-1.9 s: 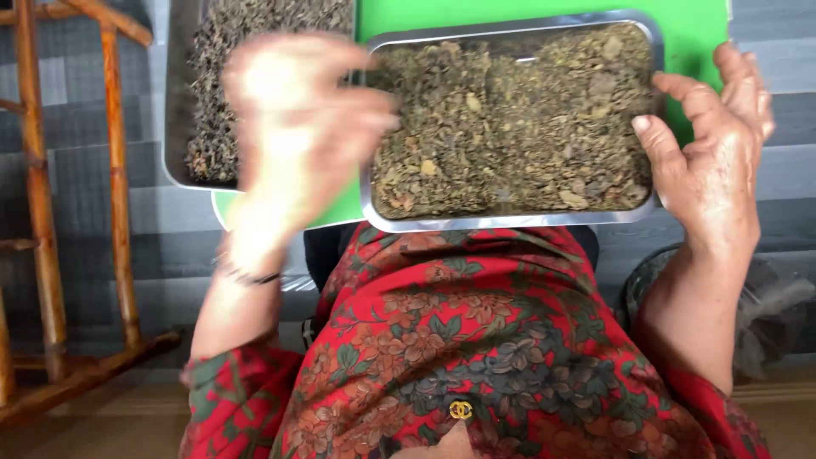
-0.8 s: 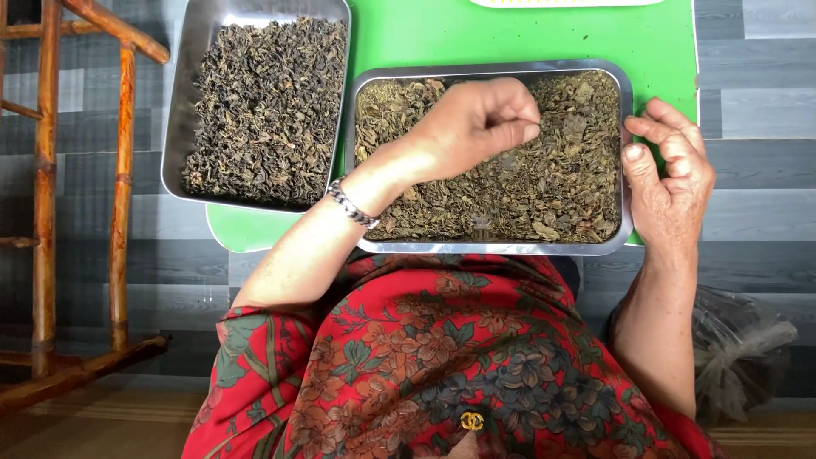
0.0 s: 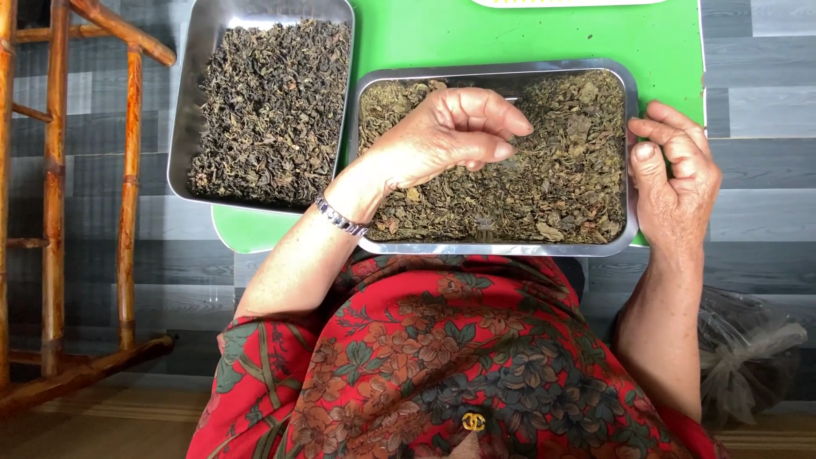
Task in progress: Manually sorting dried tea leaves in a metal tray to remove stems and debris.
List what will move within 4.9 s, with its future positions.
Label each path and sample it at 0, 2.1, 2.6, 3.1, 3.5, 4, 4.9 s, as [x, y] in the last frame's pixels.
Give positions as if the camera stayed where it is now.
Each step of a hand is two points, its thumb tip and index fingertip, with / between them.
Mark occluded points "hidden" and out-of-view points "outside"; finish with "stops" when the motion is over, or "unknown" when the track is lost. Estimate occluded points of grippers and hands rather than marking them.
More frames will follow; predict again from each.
left hand: [509, 154]/[525, 130] [496, 145]/[507, 135] [483, 131]/[477, 136] [504, 127]/[490, 131] [520, 122]/[538, 134] [529, 124]/[531, 131] [526, 118]/[521, 129]

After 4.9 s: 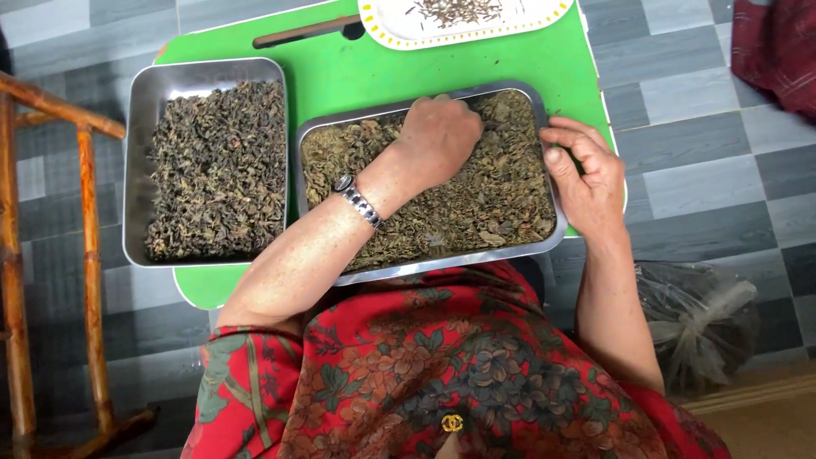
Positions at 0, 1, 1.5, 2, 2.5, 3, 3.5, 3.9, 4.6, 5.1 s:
shallow steel tray of greenish tea leaves: [430, 182] [437, 179] [450, 176] [460, 174] [443, 176] [437, 174] stops
left hand: [459, 135]/[457, 145] [445, 150]/[446, 150] [437, 177]/[434, 177] [416, 167]/[424, 146] [400, 174]/[416, 152] [208, 157]/[210, 141] [488, 163]/[478, 152] [420, 189]/[421, 185] [413, 166]/[414, 163] [472, 161]/[463, 155]

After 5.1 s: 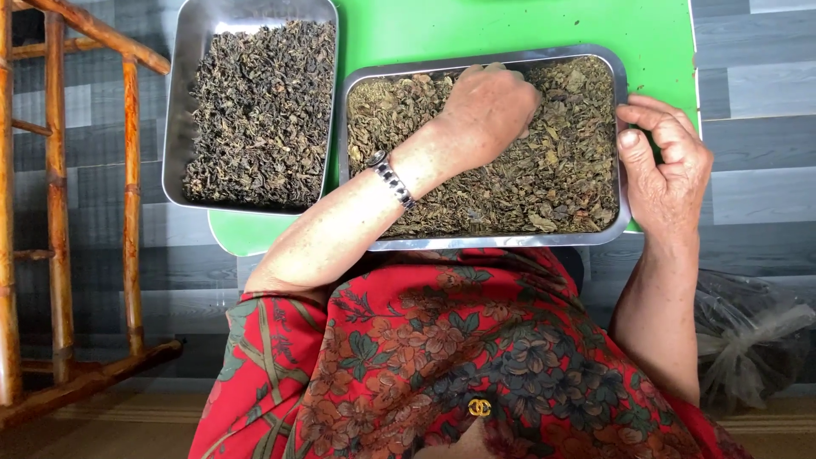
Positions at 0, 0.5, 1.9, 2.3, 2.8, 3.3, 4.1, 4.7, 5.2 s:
left hand: [527, 135]/[518, 128] [510, 118]/[518, 130] [516, 198]/[503, 191] [495, 156]/[481, 161] [497, 182]/[508, 177] [503, 187]/[512, 170] [495, 145]/[499, 151] [489, 148]/[488, 154] [309, 109]/[321, 104]

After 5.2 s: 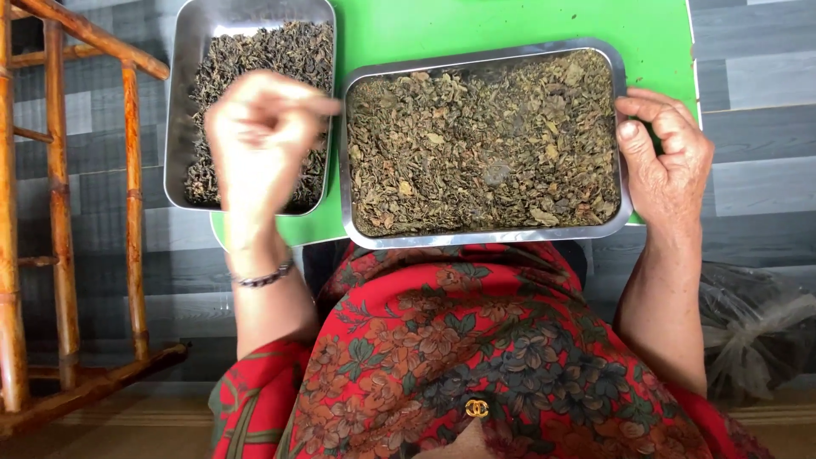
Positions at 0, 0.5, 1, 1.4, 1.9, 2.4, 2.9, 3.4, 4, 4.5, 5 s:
left hand: [307, 106]/[319, 101] [483, 199]/[489, 183] [444, 113]/[414, 118] [476, 192]/[481, 196] [527, 212]/[535, 173] [463, 120]/[487, 119] [498, 182]/[505, 188] [496, 176]/[498, 174] [263, 127]/[262, 129] [472, 189]/[467, 180] [451, 197]/[456, 182]
right hand: [622, 121]/[619, 104] [620, 119]/[618, 101] [613, 127]/[617, 107] [601, 140]/[609, 147] [606, 138]/[608, 123] [608, 136]/[607, 123] [607, 136]/[606, 123] [609, 136]/[607, 123] [597, 136]/[609, 117] [505, 173]/[506, 181] [517, 158]/[514, 157]

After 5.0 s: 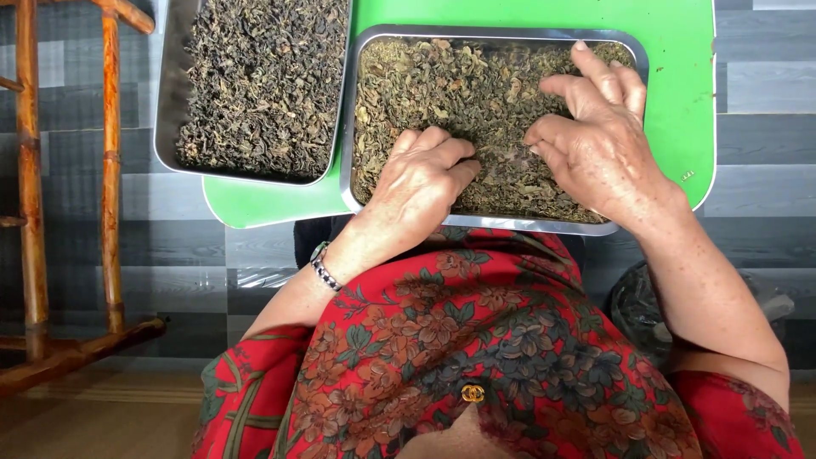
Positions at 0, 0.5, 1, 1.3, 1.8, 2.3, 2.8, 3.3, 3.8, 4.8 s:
left hand: [468, 179]/[474, 164] [449, 180]/[468, 181] [446, 181]/[465, 181] [445, 180]/[465, 180] [448, 181]/[465, 180] [480, 173]/[476, 179] [515, 161]/[504, 166] [497, 168]/[487, 171] [492, 161]/[498, 158] [505, 171]/[506, 170]
right hand: [537, 143]/[534, 142] [527, 140]/[534, 149] [535, 137]/[540, 132] [537, 143]/[529, 142] [525, 150]/[523, 160] [536, 139]/[545, 135] [545, 142]/[552, 139] [549, 144]/[552, 139] [545, 148]/[549, 159] [570, 145]/[573, 139]

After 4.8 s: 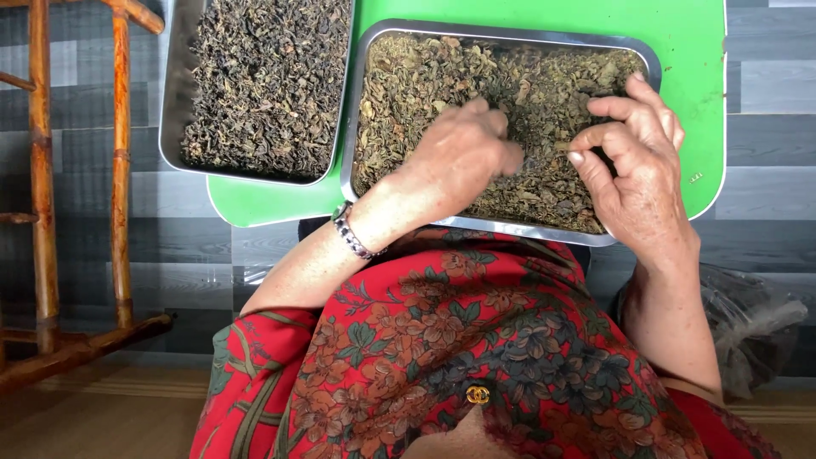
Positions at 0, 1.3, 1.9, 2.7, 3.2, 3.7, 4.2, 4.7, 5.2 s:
left hand: [506, 176]/[507, 175] [528, 174]/[535, 155] [525, 149]/[531, 152] [383, 92]/[400, 92] [222, 88]/[223, 63] [489, 166]/[505, 154] [476, 169]/[470, 175] [521, 202]/[532, 174] [469, 145]/[483, 155]
right hand: [571, 150]/[575, 145] [587, 158]/[590, 155] [586, 159]/[588, 155] [544, 212]/[537, 218] [514, 180]/[527, 192] [612, 162]/[623, 141] [613, 159]/[624, 132] [588, 165]/[597, 157] [566, 195]/[568, 186]

